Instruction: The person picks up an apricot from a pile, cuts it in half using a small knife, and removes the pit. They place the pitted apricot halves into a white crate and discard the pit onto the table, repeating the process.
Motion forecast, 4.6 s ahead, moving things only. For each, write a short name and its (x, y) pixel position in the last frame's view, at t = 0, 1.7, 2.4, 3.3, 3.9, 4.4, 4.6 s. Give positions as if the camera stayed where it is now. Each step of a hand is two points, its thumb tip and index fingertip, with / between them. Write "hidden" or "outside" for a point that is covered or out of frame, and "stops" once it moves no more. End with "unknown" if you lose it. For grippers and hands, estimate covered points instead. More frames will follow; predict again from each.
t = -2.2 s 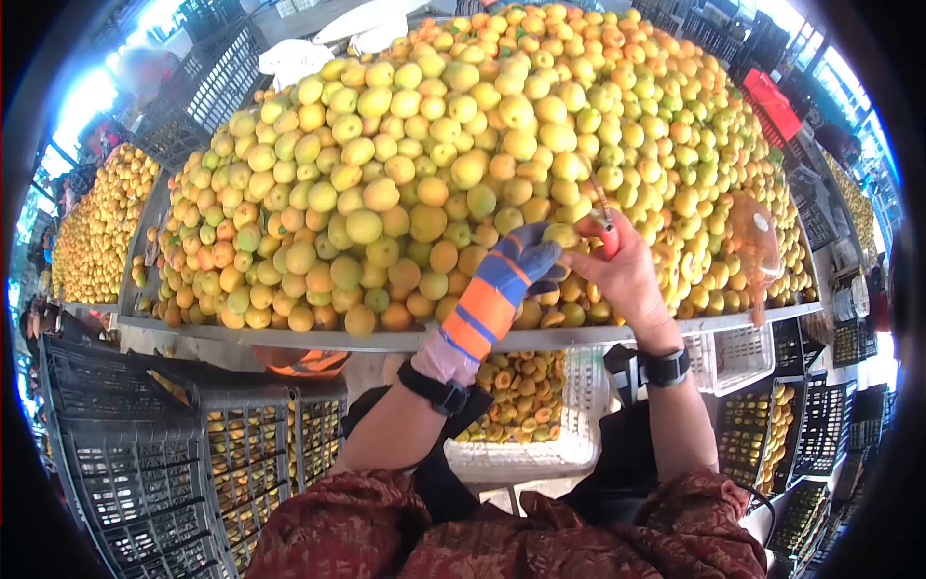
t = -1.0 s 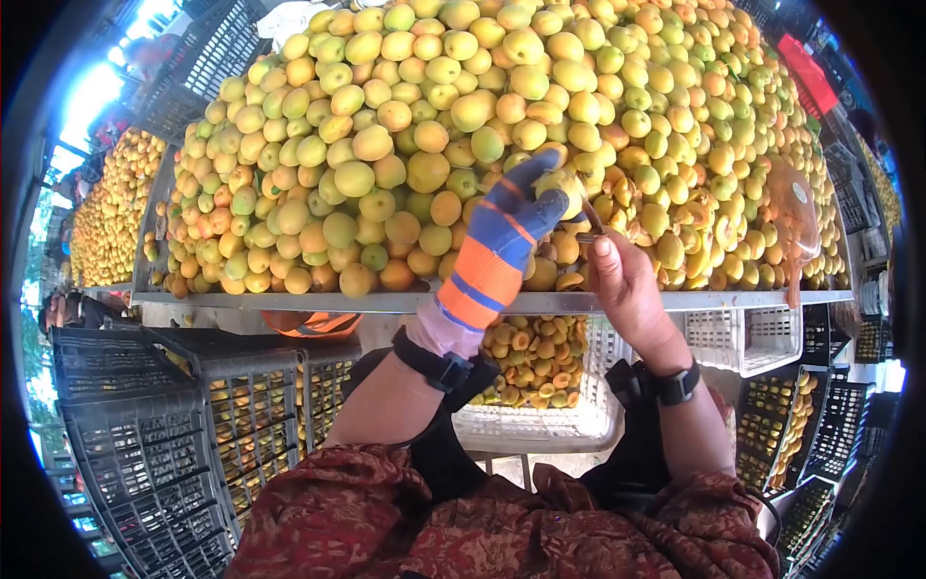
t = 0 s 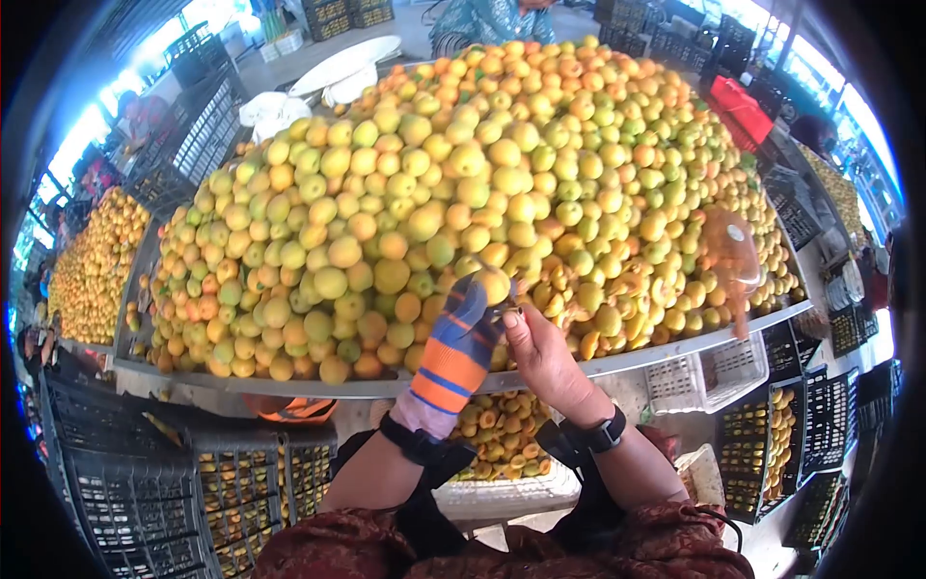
red-handled curved knife: (512, 301) (519, 300) (544, 264) (534, 300) (540, 300) (654, 286) (644, 278)
yellow apricot: (492, 285) (496, 300) (515, 302) (512, 322) (504, 314) (552, 339) (554, 330)
left hand: (475, 288)/(490, 275) (488, 285)/(490, 293) (488, 289)/(492, 296) (473, 284)/(508, 295) (475, 295)/(501, 296) (539, 310)/(557, 321) (546, 317)/(549, 321)
right hand: (507, 317)/(512, 331) (491, 323)/(510, 311) (556, 275)/(526, 305) (508, 313)/(515, 310) (519, 301)/(529, 300) (637, 261)/(613, 298) (631, 261)/(609, 295)

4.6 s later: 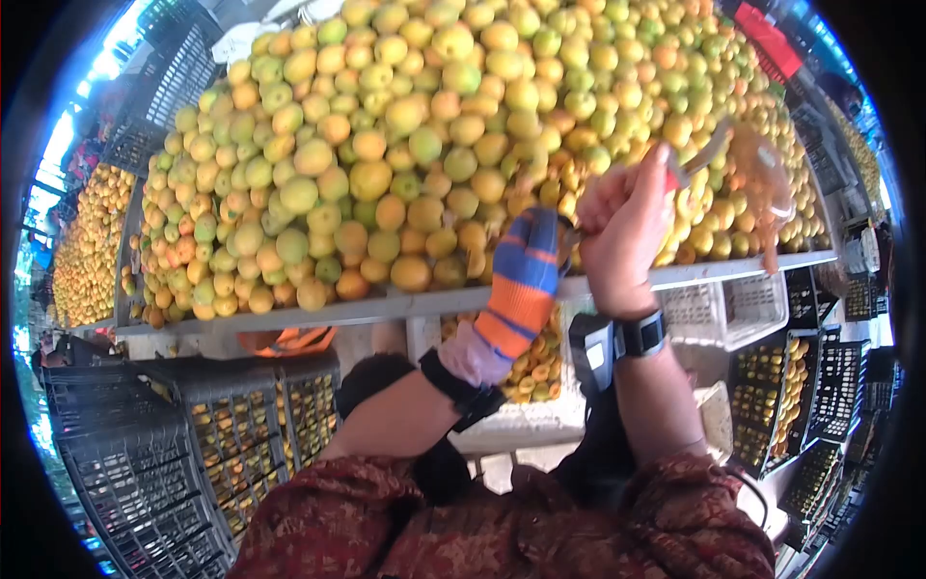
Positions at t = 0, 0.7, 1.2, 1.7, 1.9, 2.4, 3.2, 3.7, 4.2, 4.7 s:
red-handled curved knife: (680, 174) (661, 175) (483, 225) (651, 167) (641, 174) (610, 160) (573, 140) (575, 157) stops
yellow apricot: (564, 236) (540, 239) (549, 280) (557, 321) (541, 348) hidden hidden hidden hidden hidden
left hand: (554, 219)/(558, 225) (536, 209)/(554, 213) (470, 202)/(491, 201) (566, 336)/(574, 324) (545, 368)/(552, 325) (527, 308)/(555, 293) (488, 195)/(508, 201) (478, 192)/(511, 197) (424, 161)/(460, 157) (437, 167)/(468, 166)
right hand: (663, 152)/(635, 192) (611, 149)/(595, 181) (499, 235)/(504, 207) (611, 178)/(637, 158) (607, 179)/(628, 162) (605, 184)/(613, 162) (566, 155)/(578, 155) outside outside outside

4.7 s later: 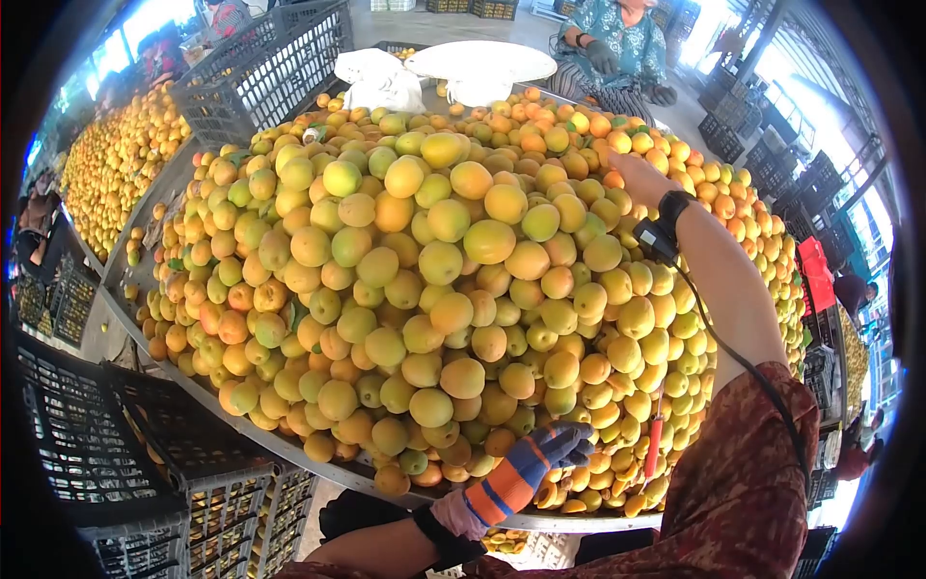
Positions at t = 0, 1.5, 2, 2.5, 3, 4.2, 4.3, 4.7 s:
ripe orange-red apricot: hidden (630, 501) (499, 572) outside outside outside (548, 557) (487, 503)
left hand: (572, 436)/(588, 432) (627, 529)/(641, 496) (540, 442)/(549, 432) (439, 400)/(472, 401) (458, 424)/(487, 415) (433, 420)/(475, 411) (429, 421)/(473, 411) (415, 433)/(457, 410)
right hand: (624, 181)/(609, 167) (676, 485)/(628, 474) (505, 574)/(493, 560) outside outside outside outside/(546, 530) (491, 527)/(512, 508)

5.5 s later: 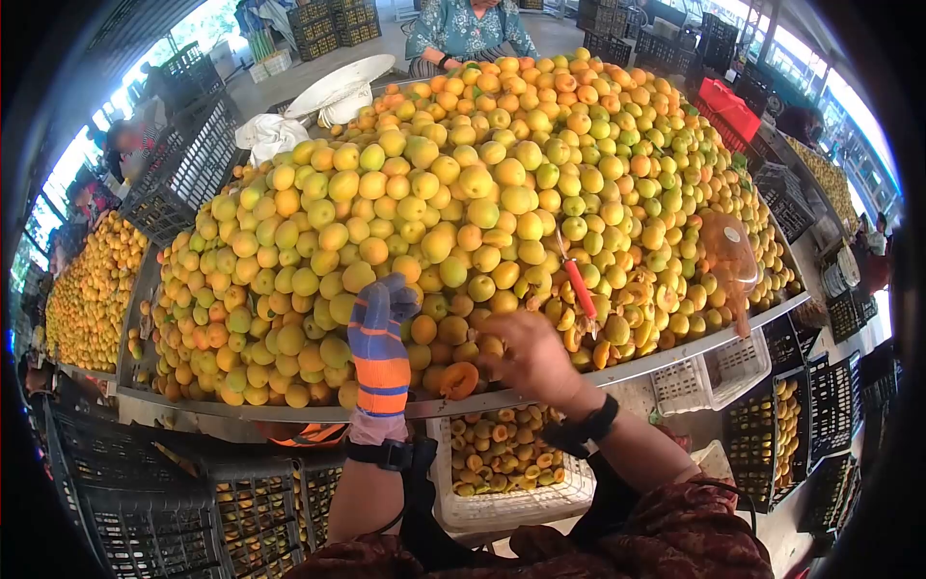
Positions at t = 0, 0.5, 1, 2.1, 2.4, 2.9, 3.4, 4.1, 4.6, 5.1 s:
red-handled curved knife: (573, 276) (574, 270) (631, 246) (544, 312) (517, 309) (537, 311) (535, 310) (528, 313) (511, 322) (510, 321)
yellow apricot: hidden hidden hidden (480, 291) (452, 292) (469, 296) (478, 282) (493, 287) (486, 289) (471, 291)
left hand: (373, 293)/(390, 281) (393, 284)/(405, 277) (462, 215)/(474, 173) (484, 306)/(466, 268) (461, 307)/(447, 270) (477, 310)/(467, 271) (490, 295)/(473, 255) (492, 295)/(484, 265) (476, 299)/(481, 270) (464, 295)/(467, 276)
right hand: (494, 352)/(495, 322) (579, 290)/(589, 273) (622, 252)/(618, 263) (539, 326)/(551, 328) (511, 325)/(526, 327) (537, 326)/(544, 324) (532, 323)/(539, 324) (531, 332)/(534, 335) (504, 336)/(505, 334) (510, 340)/(513, 343)

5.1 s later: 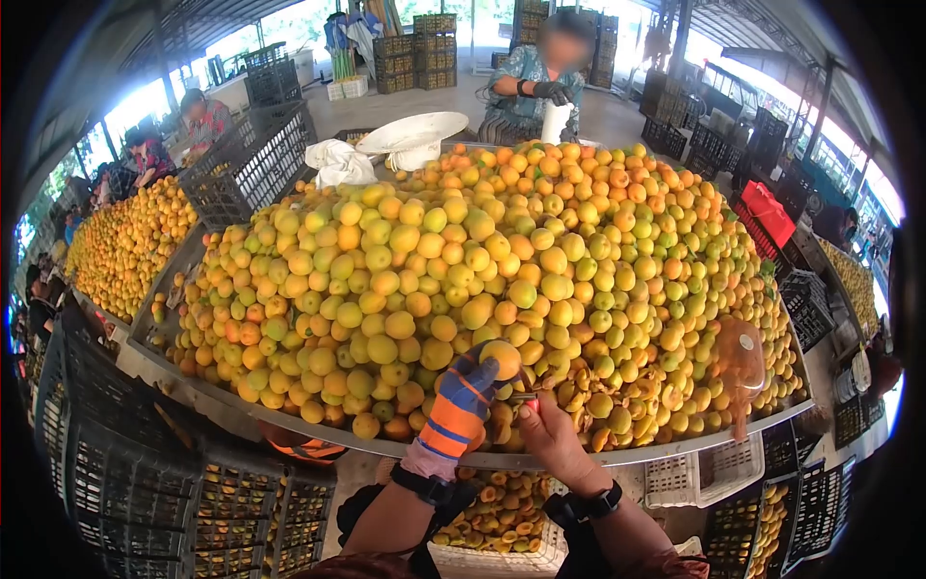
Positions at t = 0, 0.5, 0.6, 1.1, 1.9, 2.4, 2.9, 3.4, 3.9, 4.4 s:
red-handled curved knife: (527, 394) (532, 393) (534, 388) (537, 393) (571, 362) (558, 381) (561, 363) (562, 371) (520, 394) (628, 351)
yellow apricot: (499, 360) (520, 364) (518, 362) (518, 368) (543, 378) (541, 392) (529, 390) (518, 387) (501, 388) hidden
left hand: (493, 364)/(498, 347) (516, 377)/(516, 356) (517, 368)/(516, 350) (507, 370)/(516, 355) (527, 381)/(537, 368) (520, 364)/(536, 372) (543, 368)/(541, 375) (475, 350)/(494, 361) (478, 356)/(498, 365) (563, 383)/(556, 381)
right hand: (523, 410)/(525, 413) (525, 405)/(529, 412) (529, 399)/(534, 405) (535, 408)/(545, 413) (563, 376)/(559, 383) (536, 391)/(554, 382) (553, 370)/(536, 374) (569, 366)/(541, 378) (522, 400)/(529, 388) (606, 352)/(617, 367)

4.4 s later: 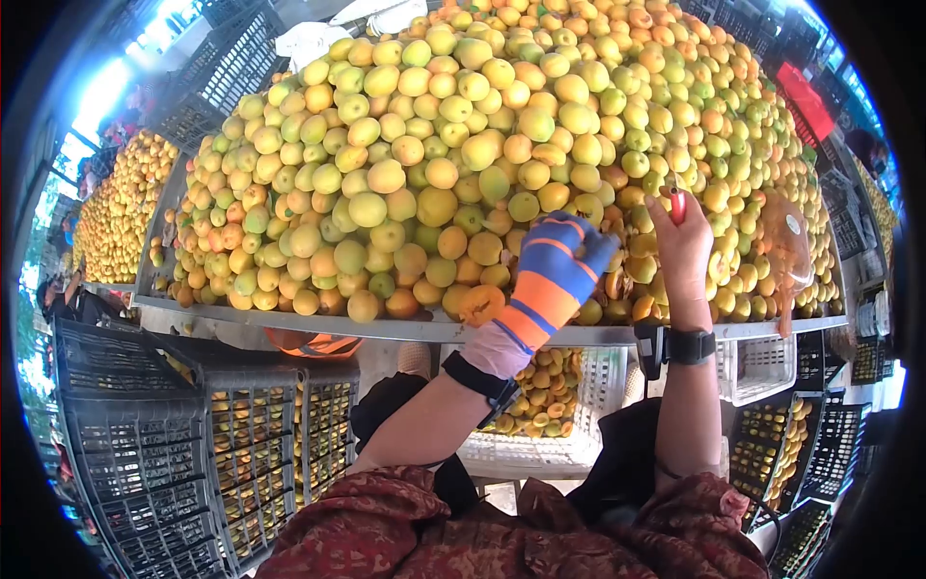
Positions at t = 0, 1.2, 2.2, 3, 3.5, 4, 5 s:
red-handled curved knife: (676, 200) (726, 217) (690, 238) (670, 236) (672, 234) (656, 229) (638, 224)
ripe orange-red apricot: (482, 304) (482, 304) (482, 304) (558, 356) hidden hidden (533, 311)
small green apricot: hidden (689, 211) (653, 237) (635, 234) (638, 235) (619, 231) (602, 229)
left hand: (599, 234)/(589, 231) (588, 293)/(592, 272) (562, 362)/(574, 333) (542, 388)/(587, 309) outside/(753, 526) outside/(726, 541) (484, 292)/(546, 278)
right hand: (649, 199)/(663, 219) (691, 216)/(691, 210) (656, 244)/(657, 231) (636, 242)/(638, 243) (638, 245)/(642, 233) (621, 240)/(623, 235) (604, 231)/(605, 223)

